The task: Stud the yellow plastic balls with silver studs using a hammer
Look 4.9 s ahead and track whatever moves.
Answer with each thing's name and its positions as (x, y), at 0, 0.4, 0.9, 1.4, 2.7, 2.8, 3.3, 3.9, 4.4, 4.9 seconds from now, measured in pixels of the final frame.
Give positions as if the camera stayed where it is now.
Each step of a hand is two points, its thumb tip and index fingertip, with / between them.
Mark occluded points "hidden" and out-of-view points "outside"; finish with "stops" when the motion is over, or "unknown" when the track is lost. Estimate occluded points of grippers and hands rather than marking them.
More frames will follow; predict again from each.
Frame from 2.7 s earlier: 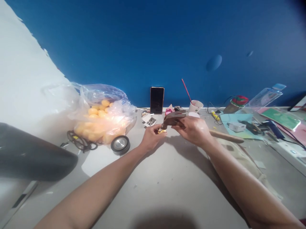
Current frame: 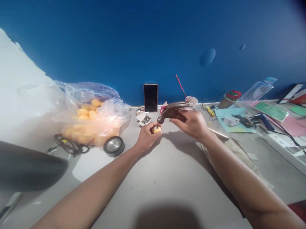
claw hammer with wooden handle: (187, 116) (188, 122) (186, 118) (187, 121) (185, 120) (184, 117) (186, 123) (188, 124) (190, 121) (193, 129)
left hand: (162, 134)/(161, 130) (162, 134)/(161, 130) (163, 134)/(162, 130) (164, 134)/(162, 131) (164, 135)/(161, 132) (165, 135)/(161, 132) (163, 136)/(160, 129) (164, 137)/(160, 123) (162, 134)/(160, 123) (162, 131)/(162, 128)
right hand: (171, 120)/(177, 122) (170, 122)/(175, 124) (170, 122)/(175, 122) (171, 122)/(177, 123) (170, 122)/(174, 124) (169, 122)/(175, 124) (168, 124)/(174, 125) (168, 125)/(174, 126) (172, 120)/(176, 120) (173, 126)/(175, 127)

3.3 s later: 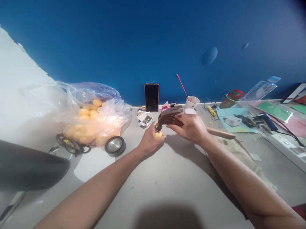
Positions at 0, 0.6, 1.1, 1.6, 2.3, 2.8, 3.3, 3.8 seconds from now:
claw hammer with wooden handle: (187, 123) (189, 124) (191, 121) (194, 129) (194, 131) stops
left hand: (164, 136)/(161, 129) (164, 136)/(161, 122) (163, 133)/(161, 122) (163, 130)/(163, 127) (162, 129)/(164, 130) (160, 131)/(163, 133) (161, 124)/(160, 125) (159, 122)/(161, 124)
right hand: (169, 123)/(175, 124) (169, 124)/(176, 125) (173, 119)/(177, 119) (174, 126)/(176, 126) (173, 130)/(175, 128) (172, 129)/(175, 128) (161, 131)/(162, 124) (159, 134)/(156, 126)

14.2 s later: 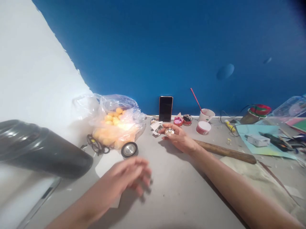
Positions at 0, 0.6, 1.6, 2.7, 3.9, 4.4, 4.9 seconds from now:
yellow ball with silver studs: (170, 132) (163, 132) (167, 133) (164, 136) stops
left hand: (142, 150)/(147, 150) (165, 133)/(162, 129) (165, 134)/(165, 131) (171, 137)/(167, 130) (164, 131)/(168, 136) (164, 130)/(166, 138) (162, 130)/(166, 134)
right hand: (167, 134)/(164, 127) (166, 135)/(163, 130) (167, 138)/(163, 130) (167, 140)/(164, 135) (164, 139)/(164, 132) (162, 141)/(163, 132) (164, 139)/(164, 131)

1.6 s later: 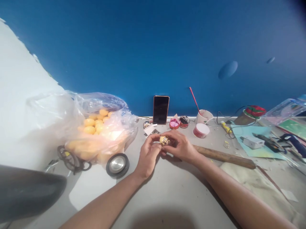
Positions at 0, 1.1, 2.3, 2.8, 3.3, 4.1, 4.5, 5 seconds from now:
yellow ball with silver studs: (164, 141) (161, 144) (163, 143) (163, 144) (161, 142) (162, 141) (167, 140) (169, 136)
left hand: (163, 143)/(162, 138) (170, 147)/(165, 137) (161, 139)/(165, 144) (162, 138)/(163, 147) (159, 137)/(163, 141) (168, 145)/(163, 137) (156, 139)/(155, 135) (158, 140)/(157, 136)
right hand: (164, 146)/(160, 137) (164, 148)/(160, 143) (161, 147)/(160, 139) (159, 151)/(160, 138) (161, 147)/(161, 138) (165, 145)/(160, 137) (167, 145)/(163, 138) (168, 136)/(166, 135)

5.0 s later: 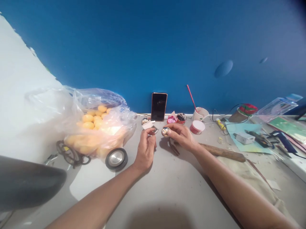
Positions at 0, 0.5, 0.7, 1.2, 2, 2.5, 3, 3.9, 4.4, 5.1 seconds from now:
yellow ball with silver studs: (165, 132) (163, 136) (162, 138) (161, 140) (166, 148) (164, 146) (166, 147) (166, 146) (164, 145) (162, 142)
small silver stud: hidden hidden hidden hidden hidden hidden hidden hidden (161, 130) (171, 142)
left hand: (155, 135)/(154, 132) (167, 143)/(160, 133) (166, 144)/(161, 133) (167, 146)/(160, 138) (166, 155)/(167, 146) (167, 154)/(168, 147) (167, 154)/(168, 146) (166, 153)/(167, 146) (166, 151)/(166, 143) (167, 146)/(165, 137)
right hand: (165, 132)/(163, 131) (164, 132)/(160, 133) (163, 134)/(158, 134) (164, 129)/(166, 133) (164, 129)/(164, 132) (153, 134)/(153, 131) (153, 131)/(154, 131) (155, 129)/(152, 129) (160, 132)/(160, 125) (172, 142)/(172, 141)

